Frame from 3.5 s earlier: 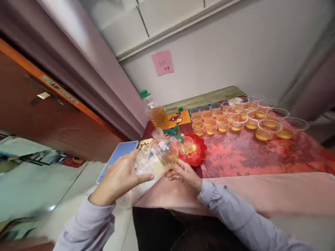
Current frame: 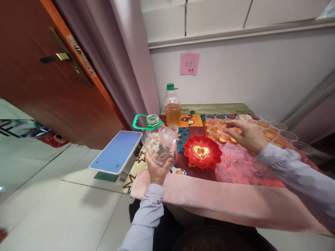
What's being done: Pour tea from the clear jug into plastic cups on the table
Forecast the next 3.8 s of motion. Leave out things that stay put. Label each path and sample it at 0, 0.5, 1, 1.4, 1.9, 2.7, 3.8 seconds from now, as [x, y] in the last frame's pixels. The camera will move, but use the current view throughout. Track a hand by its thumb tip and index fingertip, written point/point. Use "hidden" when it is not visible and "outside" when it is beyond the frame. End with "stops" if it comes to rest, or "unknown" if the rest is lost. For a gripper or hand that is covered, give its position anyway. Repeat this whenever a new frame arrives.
clear jug with green handle: [159, 142] [160, 143] [160, 143] [160, 143] [158, 141] [166, 151] [168, 151]
clear plastic cup: hidden hidden [173, 128] [173, 124] [201, 140] [202, 145] [202, 145]
left hand: [170, 158]/[148, 148] [170, 159]/[148, 149] [169, 158]/[148, 149] [170, 158]/[148, 149] [170, 157]/[148, 149] [166, 169]/[153, 145] [161, 165]/[160, 139]
right hand: [225, 130]/[223, 125] [174, 133]/[172, 132] [175, 132]/[175, 132] [175, 124]/[175, 125] [203, 141]/[202, 144] [181, 161]/[179, 146] [187, 156]/[181, 151]

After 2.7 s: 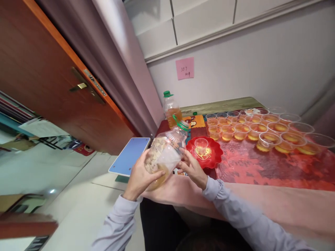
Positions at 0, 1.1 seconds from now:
left hand: [164, 170]/[153, 150] [160, 167]/[159, 144]
right hand: [176, 163]/[178, 149] [183, 158]/[180, 153]

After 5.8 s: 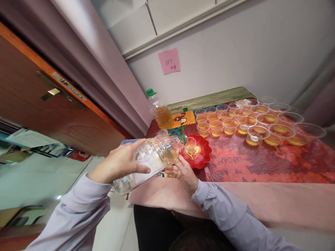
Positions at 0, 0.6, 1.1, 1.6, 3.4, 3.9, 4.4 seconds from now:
clear jug with green handle: [149, 160] [149, 160] [149, 160] [149, 160] [146, 151] [147, 150] [146, 148]
clear plastic cup: [190, 146] [190, 146] [190, 146] [190, 146] [190, 146] [189, 148] [196, 139]
right hand: [173, 158]/[170, 153] [174, 158]/[170, 154] [173, 158]/[170, 154] [173, 158]/[170, 154] [160, 199]/[157, 209] [190, 148]/[192, 146] [198, 143]/[200, 144]

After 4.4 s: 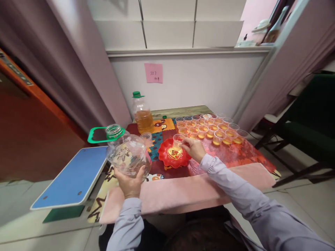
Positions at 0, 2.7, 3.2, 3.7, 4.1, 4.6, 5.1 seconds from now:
clear jug with green handle: [128, 153] hidden [125, 153] [144, 159] [145, 163] [140, 157] [140, 154]
clear plastic cup: [178, 142] [208, 140] stops
right hand: [182, 145]/[183, 145] [175, 146]/[176, 149] [183, 152]/[180, 146] [177, 175]/[174, 174] [182, 177]/[179, 178] [182, 182]/[179, 184] [182, 182]/[180, 184]

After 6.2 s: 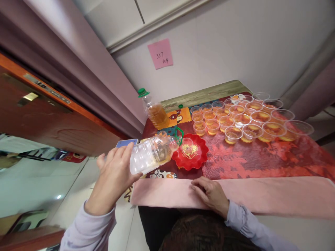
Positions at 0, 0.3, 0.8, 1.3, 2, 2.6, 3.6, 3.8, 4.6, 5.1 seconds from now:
clear jug with green handle: [150, 154] [149, 154] [147, 154] [148, 154] [147, 154] [146, 153] [146, 152] [147, 152] [155, 147] [146, 155]
left hand: [137, 169]/[134, 144] [137, 167]/[134, 143] [134, 168]/[131, 143] [134, 169]/[131, 143] [133, 167]/[130, 142] [133, 167]/[130, 142] [133, 166]/[130, 142] [134, 166]/[131, 142] [158, 164]/[141, 151] [158, 166]/[141, 161]
right hand: [194, 185]/[192, 187] [194, 185]/[192, 187] [194, 185]/[192, 187] [194, 186]/[192, 187] [193, 186]/[192, 187] [194, 186]/[193, 187] [194, 186]/[192, 187] [194, 185]/[192, 188] [196, 182]/[193, 185] [186, 150]/[190, 139]

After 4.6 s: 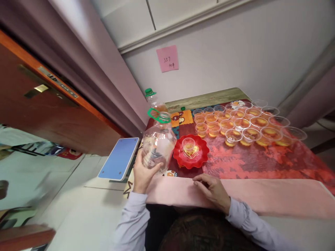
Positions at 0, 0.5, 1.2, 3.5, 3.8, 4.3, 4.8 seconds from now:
clear jug with green handle: [158, 144] [148, 151] [149, 149] hidden [153, 154] [153, 157] [157, 152]
clear plastic cup: [188, 146] [189, 147] [192, 141] [218, 139] stops
left hand: [161, 161]/[145, 147] [160, 163]/[143, 157] [162, 162]/[143, 156] unknown
right hand: [196, 180]/[193, 182] [188, 148]/[192, 139] [187, 144]/[194, 137] [190, 150]/[192, 142] [201, 155]/[204, 144] [208, 156]/[207, 153] [206, 157]/[204, 156]

